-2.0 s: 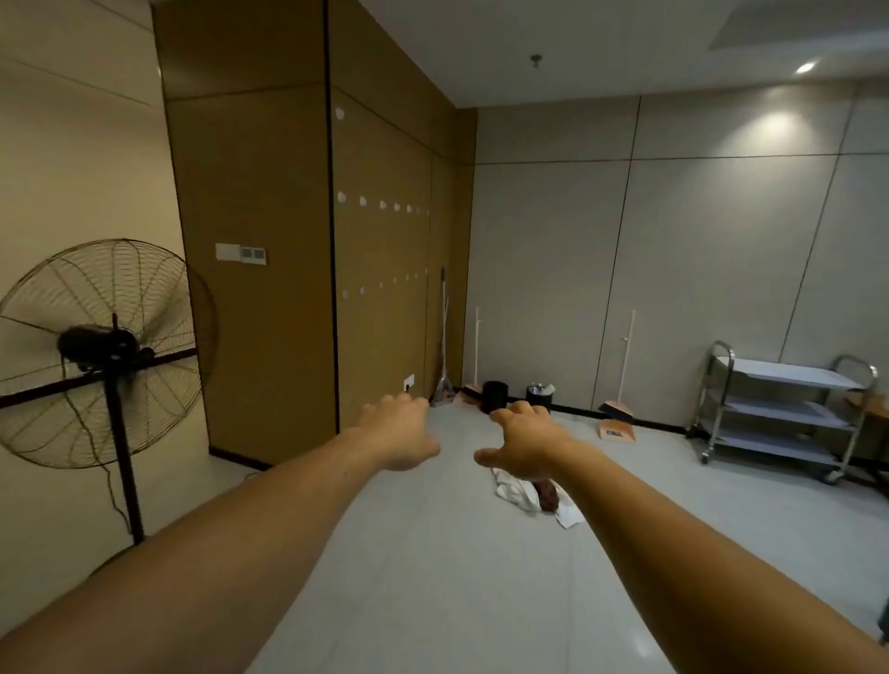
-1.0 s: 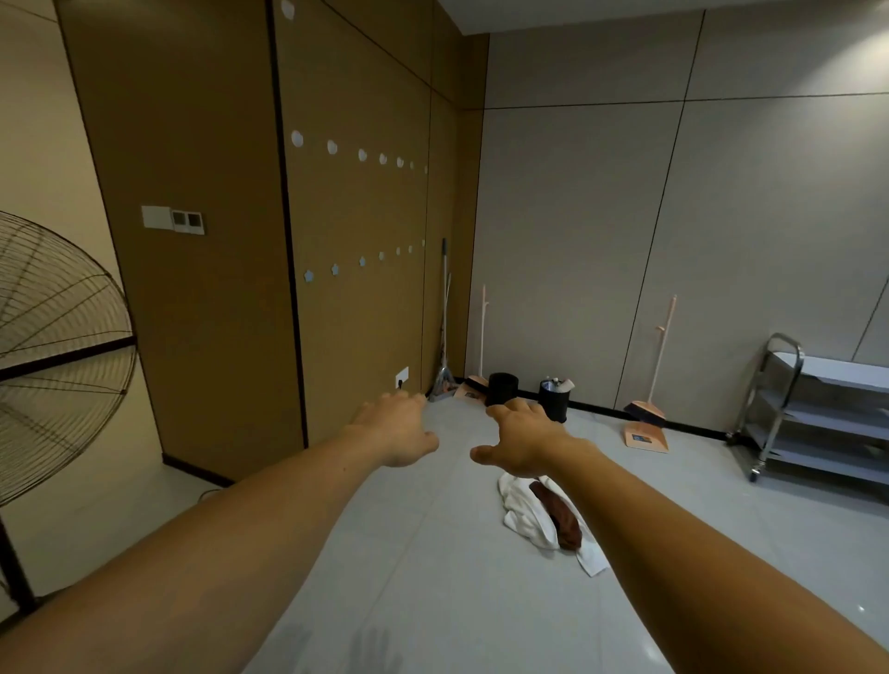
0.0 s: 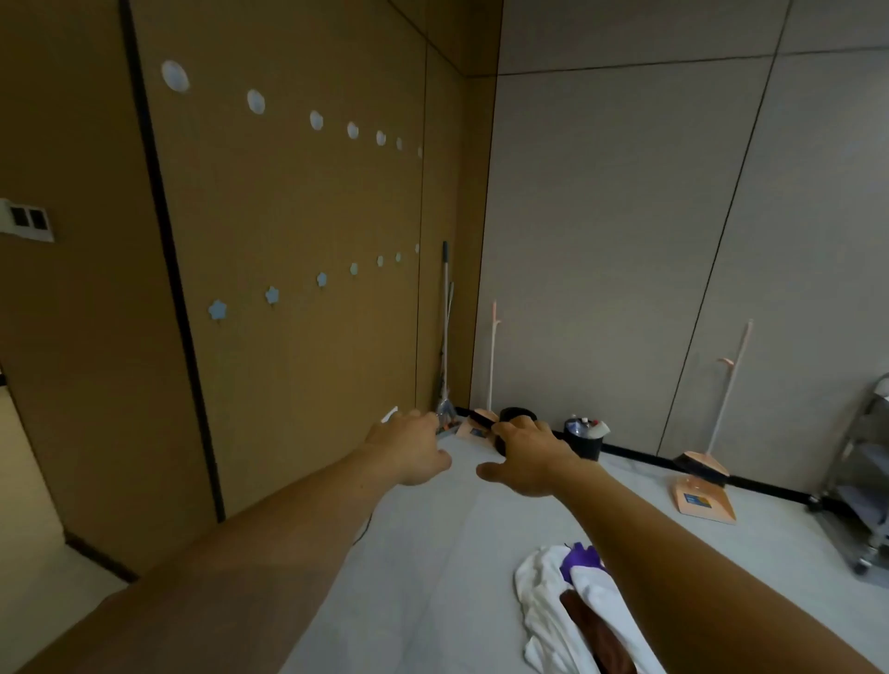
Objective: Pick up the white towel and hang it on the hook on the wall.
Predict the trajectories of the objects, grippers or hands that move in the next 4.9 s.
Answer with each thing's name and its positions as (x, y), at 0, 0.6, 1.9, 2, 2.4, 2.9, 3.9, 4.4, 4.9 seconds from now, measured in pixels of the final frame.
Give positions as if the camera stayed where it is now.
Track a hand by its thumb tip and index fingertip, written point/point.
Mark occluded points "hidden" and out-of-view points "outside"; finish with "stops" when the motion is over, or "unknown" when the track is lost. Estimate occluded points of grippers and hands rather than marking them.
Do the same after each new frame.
white towel: (599, 592) (599, 592) (599, 592) (599, 592) (605, 596) (605, 496) (525, 351) (476, 352) (412, 336)
left hand: (447, 456)/(434, 436) (488, 397)/(482, 384) (575, 514)/(572, 514) (574, 528)/(571, 528) (565, 567)/(563, 566) (595, 488)/(593, 480) (530, 301)/(512, 293) (471, 305)/(456, 308) (387, 279)/(386, 288)
right hand: (475, 470)/(493, 422) (500, 409)/(515, 393) (587, 531)/(599, 540) (587, 547)/(598, 557) (595, 598)/(596, 604) (626, 476)/(623, 480) (532, 331)/(536, 323) (501, 297)/(497, 301) (424, 281)/(429, 296)

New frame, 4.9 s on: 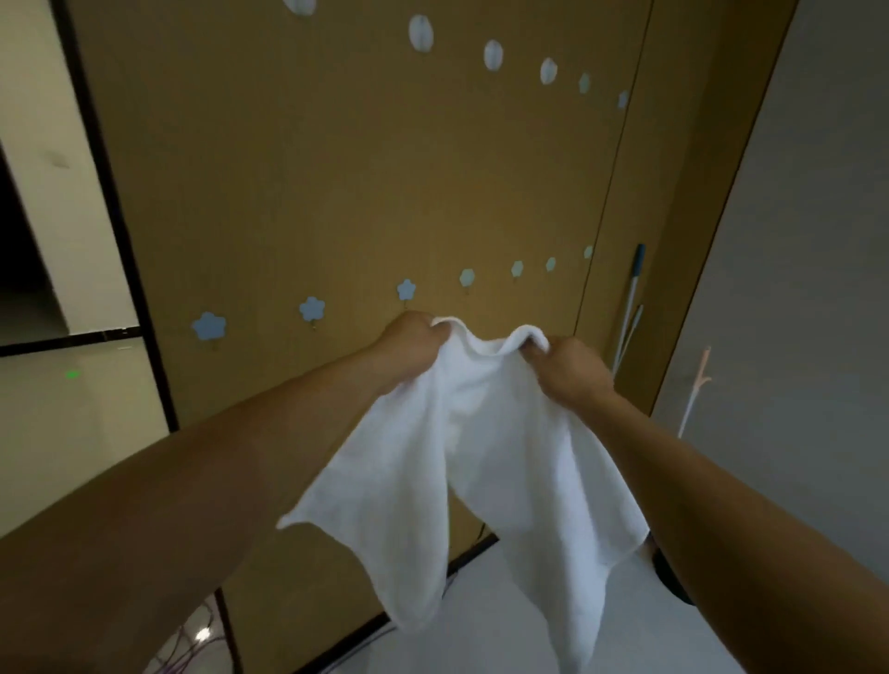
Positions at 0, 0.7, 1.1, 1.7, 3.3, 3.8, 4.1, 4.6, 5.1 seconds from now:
white towel: (479, 438) (358, 462) (350, 443) (355, 365) (340, 454) (348, 431) (332, 419) (351, 430) (338, 347)
left hand: (444, 322)/(444, 338) (373, 338)/(393, 333) (340, 336)/(345, 305) (294, 379)/(293, 381) unknown
right hand: (523, 336)/(535, 365) (375, 324)/(357, 339) (372, 317)/(360, 328) (410, 233)/(377, 239) (471, 309)/(468, 326) (465, 319)/(456, 313) (449, 314)/(442, 312) (412, 330)/(429, 325) (423, 251)/(411, 235)

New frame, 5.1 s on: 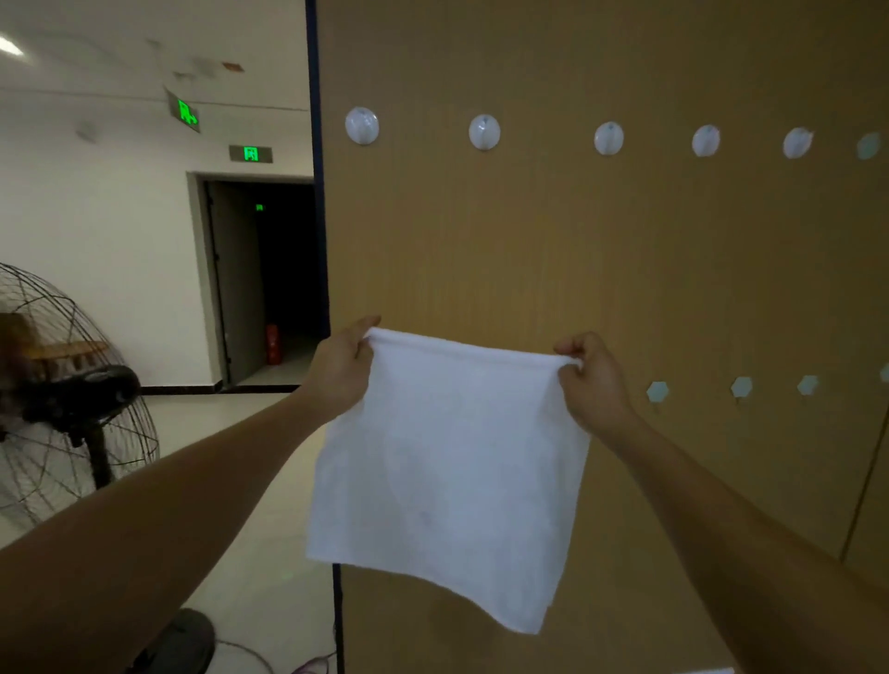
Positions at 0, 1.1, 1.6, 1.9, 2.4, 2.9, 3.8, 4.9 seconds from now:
white towel: (451, 466) (354, 252) (375, 236) (362, 232) (360, 239) (369, 254) (354, 255) hidden
left hand: (368, 339)/(376, 320) (326, 106)/(320, 131) (336, 145)/(322, 153) (337, 144)/(319, 101) (355, 191)/(350, 159) (335, 182)/(328, 151) (348, 211)/(344, 207) outside
right hand: (571, 366)/(558, 347) (389, 110)/(398, 120) (381, 122)/(397, 125) (382, 134)/(382, 115) (354, 186)/(365, 148) (356, 202)/(371, 155) (352, 217)/(382, 191) outside

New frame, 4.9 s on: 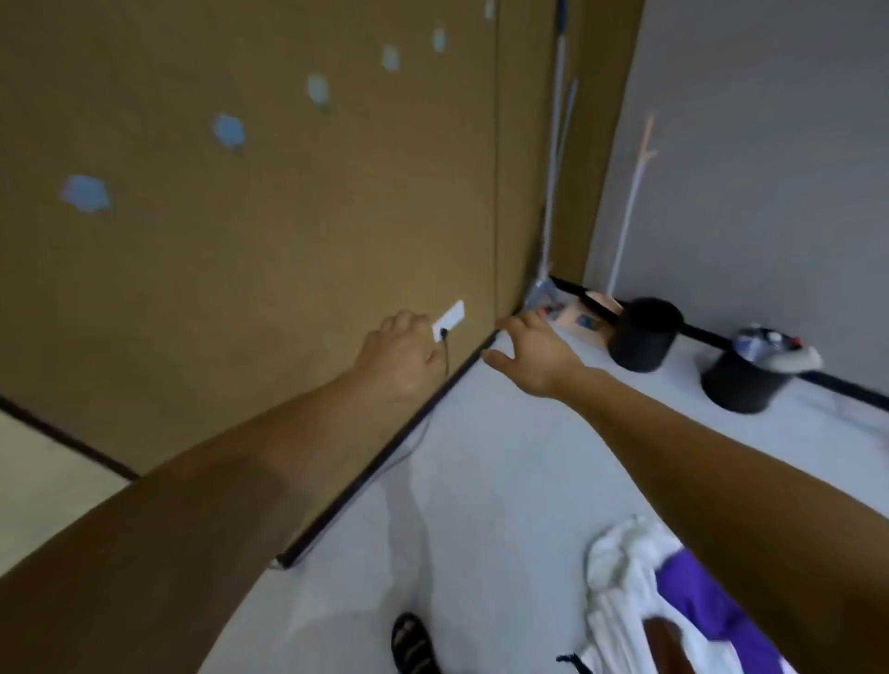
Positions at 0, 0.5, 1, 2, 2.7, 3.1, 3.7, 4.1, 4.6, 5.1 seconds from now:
white towel: (629, 625) (629, 625) (629, 625) (693, 509) (691, 330) (562, 338) (173, 363) (132, 389) (151, 375) (163, 380)
left hand: (439, 347)/(425, 319) (648, 484)/(643, 459) (616, 597)/(612, 580) (689, 522)/(680, 517) (731, 198)/(726, 211) (511, 240)/(509, 241) (184, 267)/(210, 250) (70, 217)/(108, 222) outside outside
right hand: (485, 349)/(501, 321) (709, 510)/(719, 502) (637, 633)/(641, 631) (714, 467)/(721, 481) (656, 331)/(665, 303) (542, 203)/(535, 201) (95, 139)/(155, 150) (86, 263)/(129, 267) (206, 143)/(204, 178) (250, 117)/(250, 137)

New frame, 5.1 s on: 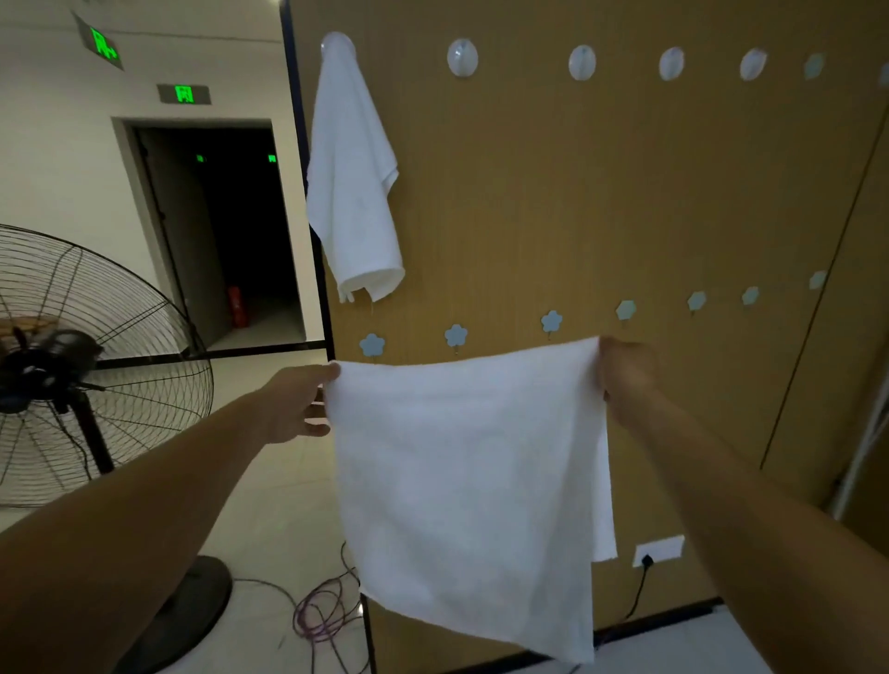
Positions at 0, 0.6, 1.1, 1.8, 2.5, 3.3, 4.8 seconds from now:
white towel: (472, 486) (458, 500) (458, 506) (462, 466) (377, 448) (383, 422) (395, 453)
left hand: (344, 372)/(343, 385) (341, 383)/(347, 375) (366, 403)/(369, 409) (352, 353)/(347, 373) (363, 386)/(350, 396) (348, 365)/(346, 387) (378, 426)/(378, 422)
right hand: (605, 340)/(596, 349) (579, 399)/(594, 388) (562, 391)/(567, 378) (548, 360)/(556, 353) (406, 363)/(418, 376) (394, 357)/(401, 365) (399, 413)/(395, 402)

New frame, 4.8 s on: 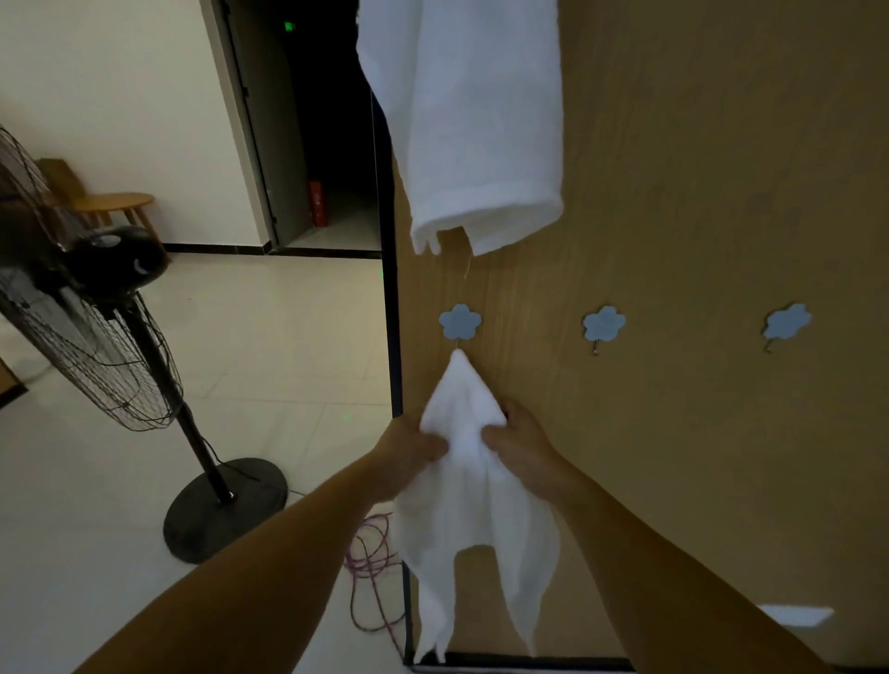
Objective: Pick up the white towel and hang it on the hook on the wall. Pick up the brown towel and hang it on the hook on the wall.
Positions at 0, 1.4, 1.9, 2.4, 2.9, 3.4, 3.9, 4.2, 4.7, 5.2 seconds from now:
white towel: (472, 493) (451, 469) (455, 457) (460, 475) (456, 474) (473, 485) (457, 477) (458, 487) (458, 487) hidden
left hand: (451, 449)/(452, 436) (446, 370)/(441, 370) (437, 337)/(437, 337) (455, 362)/(452, 350) (453, 406)/(455, 378) (455, 446)/(444, 431) (446, 460)/(427, 435) (455, 491)/(426, 416) outside unknown
right hand: (486, 430)/(481, 407) (463, 358)/(464, 364) (469, 335)/(478, 336) (469, 361)/(463, 358) (501, 418)/(498, 418) (481, 467)/(473, 440) (463, 489)/(507, 430) (519, 542)/(572, 486) outside unknown

